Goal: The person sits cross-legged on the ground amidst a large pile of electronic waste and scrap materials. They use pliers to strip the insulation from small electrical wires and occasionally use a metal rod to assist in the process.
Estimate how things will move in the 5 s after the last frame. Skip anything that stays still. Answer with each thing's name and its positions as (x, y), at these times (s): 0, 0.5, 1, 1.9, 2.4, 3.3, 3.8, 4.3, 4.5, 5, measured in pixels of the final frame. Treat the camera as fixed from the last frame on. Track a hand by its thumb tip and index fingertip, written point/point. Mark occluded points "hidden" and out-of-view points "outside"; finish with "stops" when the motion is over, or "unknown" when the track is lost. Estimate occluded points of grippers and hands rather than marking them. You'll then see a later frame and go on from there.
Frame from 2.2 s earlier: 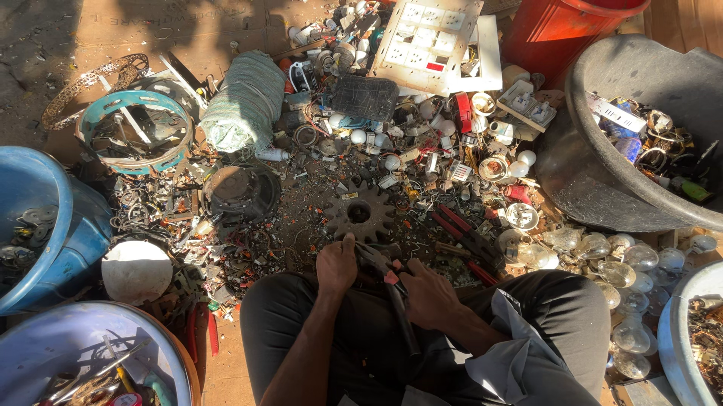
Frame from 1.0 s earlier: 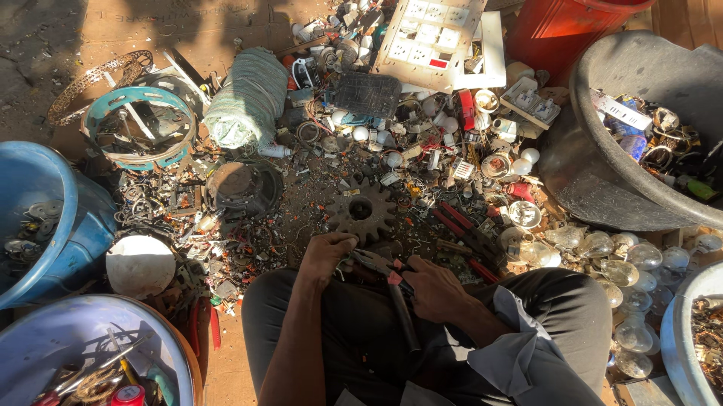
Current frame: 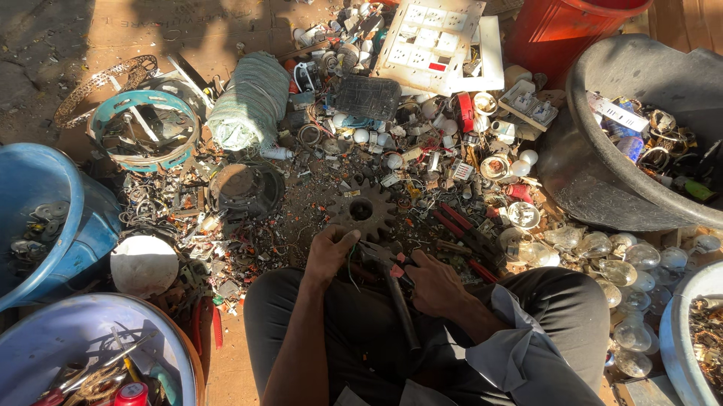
red-handled pliers: (389, 263) (390, 260) (387, 263) (415, 252) (423, 254) (425, 264) stops
thin green wire: (350, 263) (361, 240) hidden hidden hidden hidden hidden hidden hidden hidden
left hand: (354, 232)/(351, 241) (351, 229)/(359, 247) (356, 234)/(361, 233) (344, 224)/(333, 214) (320, 215)/(330, 212) (327, 224)/(331, 225) (461, 269)/(472, 267) (339, 240)/(336, 230) (345, 241)/(342, 233) (346, 248)/(345, 241)
right hand: (422, 291)/(411, 276) (419, 285)/(412, 272) (414, 289)/(408, 275) (428, 278)/(428, 274) (435, 279)/(439, 270) (538, 279)/(545, 277) (501, 306)/(508, 285) (555, 145)/(556, 136) (661, 20)/outside (434, 267)/(431, 263)

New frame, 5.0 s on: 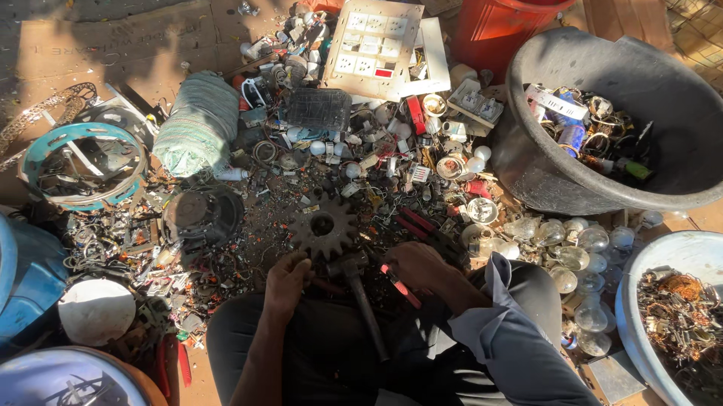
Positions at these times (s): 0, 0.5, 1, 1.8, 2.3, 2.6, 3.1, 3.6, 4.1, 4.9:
white plug socket: hidden hidden (386, 167) (337, 291) (339, 290) (347, 279) (348, 271) stops
left hand: (306, 262)/(305, 254) (320, 276)/(316, 269) (322, 268)/(316, 260) (326, 293)/(330, 263) (301, 292)/(325, 268) (344, 287)/(341, 268) (339, 273)/(344, 265) (330, 269)/(342, 269) (331, 269)/(343, 271) (334, 269)/(342, 264)
right hand: (394, 269)/(392, 266) (386, 172)/(396, 172) (397, 172)/(396, 175) (351, 295)/(346, 285) (353, 289)/(343, 283) (357, 285)/(350, 283) (359, 271)/(352, 275) (354, 267)/(355, 275) (351, 274)/(351, 270) (352, 277)/(356, 269)

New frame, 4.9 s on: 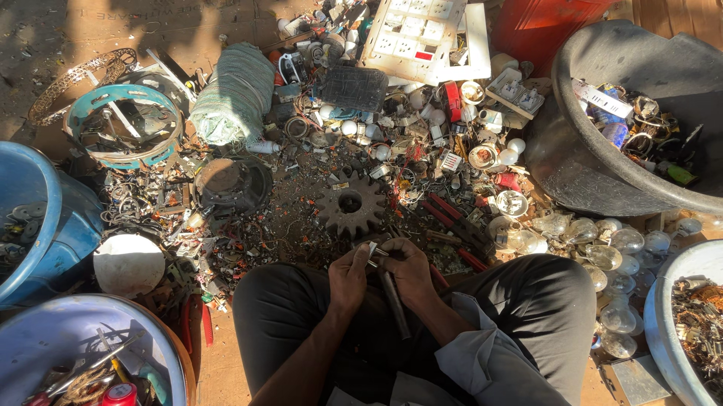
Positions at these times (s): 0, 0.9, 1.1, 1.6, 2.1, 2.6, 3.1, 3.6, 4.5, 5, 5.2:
white plug socket: (373, 253) (368, 255) (366, 262) (361, 262) (372, 247) (379, 252) (376, 248) stops
left hand: (364, 247)/(371, 244) (359, 246)/(370, 244) (355, 253)/(369, 249) (357, 251)/(363, 249) (349, 244)/(361, 243) (367, 254)/(374, 254) (369, 253)/(372, 252) (369, 254)/(374, 253) (366, 249)/(373, 249) stops
right hand: (381, 258)/(385, 250) (386, 252)/(384, 252) (376, 257)/(378, 248) (377, 257)/(378, 246) (384, 253)/(379, 264) (380, 261)/(376, 273) (375, 265)/(376, 258) (378, 262)/(383, 257) (375, 260)/(374, 257) stops

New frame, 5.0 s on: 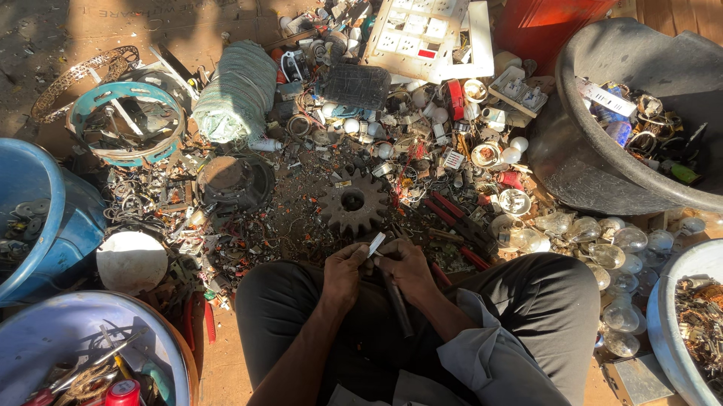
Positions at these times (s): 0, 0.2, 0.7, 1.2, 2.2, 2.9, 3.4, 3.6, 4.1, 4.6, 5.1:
white plug socket: (376, 244) (376, 245) (376, 243) (374, 241) (398, 234) (428, 220) (503, 338) (540, 396) outside outside hidden
small metal socket contacts: hidden hidden hidden (392, 259) (366, 262) (355, 251) (390, 263) (450, 281) (635, 335) outside hidden
left hand: (364, 247)/(372, 247) (365, 248)/(374, 248) (366, 247)/(374, 246) (364, 246)/(372, 245) (348, 238)/(375, 249) (345, 245)/(348, 233) (378, 242)/(397, 245) (441, 274)/(461, 283) (331, 222)/(336, 224) (339, 223)/(340, 224) (324, 221)/(330, 221)
right hand: (377, 259)/(379, 256) (382, 254)/(378, 258) (381, 254)/(381, 249) (395, 257)/(394, 249) (406, 227)/(411, 239) (437, 214)/(424, 217) (515, 319)/(492, 329) (453, 275)/(430, 276) (629, 340)/(622, 329) outside (496, 370)/(454, 345)

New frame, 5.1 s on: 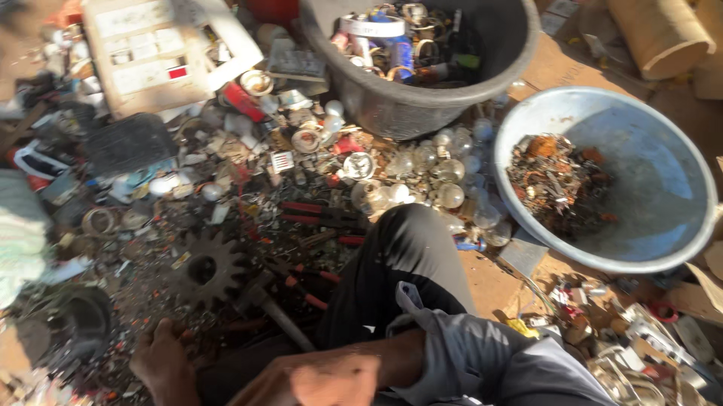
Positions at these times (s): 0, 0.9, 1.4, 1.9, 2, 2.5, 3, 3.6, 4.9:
small component with red wires: (251, 213) (256, 213) (258, 240) (244, 281) (238, 282) (251, 277) (252, 279) (253, 277) (219, 275)
left hand: (161, 313)/(169, 307) (157, 305)/(161, 303) (169, 294)/(174, 290) (202, 308)/(216, 301) (201, 312)/(210, 304) (214, 309)/(221, 301) (215, 309)/(222, 304) (217, 310)/(225, 308) (189, 303)/(194, 294)
right hand: outside (221, 217)/(233, 214) (232, 225)/(223, 228) (243, 378)/(243, 373) (247, 358)/(245, 353) (247, 307)/(241, 303) (244, 307)/(240, 307) (247, 305)/(243, 305) (286, 286)/(299, 274)

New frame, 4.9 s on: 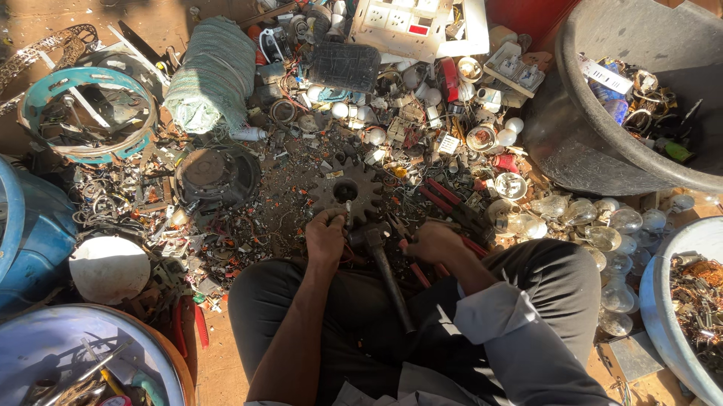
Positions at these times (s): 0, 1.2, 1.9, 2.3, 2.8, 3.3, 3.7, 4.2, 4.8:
red-handled pliers: (408, 247) (408, 247) (409, 236) (423, 233) (380, 235) stops
small component with red wires: (346, 211) (359, 223) (355, 228) (350, 208) (353, 206) (349, 206) stops
left hand: (339, 216)/(344, 211) (364, 220)/(362, 227) (361, 226)/(365, 236) (344, 212)/(352, 222) (350, 214)/(352, 208) (347, 214)/(348, 207) (346, 214)/(350, 212) (340, 212)/(343, 211) (339, 212)/(341, 209)
right hand: (410, 250)/(423, 248) (369, 245)/(374, 252) (401, 249)/(411, 245) (422, 247)/(423, 249) (389, 271)/(376, 248) (385, 270)/(383, 255) (387, 268)/(390, 260) stops

